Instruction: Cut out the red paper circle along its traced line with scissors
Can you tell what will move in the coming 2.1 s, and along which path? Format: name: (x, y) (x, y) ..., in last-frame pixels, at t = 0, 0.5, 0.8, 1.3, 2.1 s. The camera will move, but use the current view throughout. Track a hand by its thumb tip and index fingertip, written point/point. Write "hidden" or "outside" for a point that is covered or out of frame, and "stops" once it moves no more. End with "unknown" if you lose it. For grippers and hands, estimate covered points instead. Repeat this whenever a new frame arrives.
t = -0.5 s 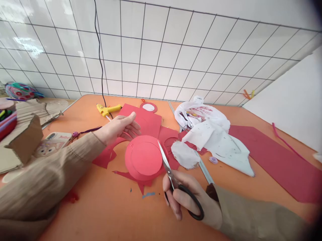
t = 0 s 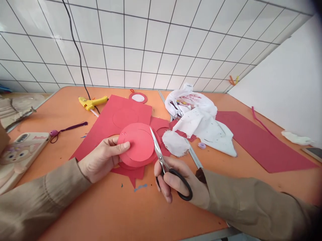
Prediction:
red paper circle: (136, 145) (134, 147) (135, 150) stops
left hand: (133, 142)/(135, 145) (132, 144)/(132, 148) (135, 148)/(133, 151) (133, 148)/(131, 151) (134, 148)/(134, 150)

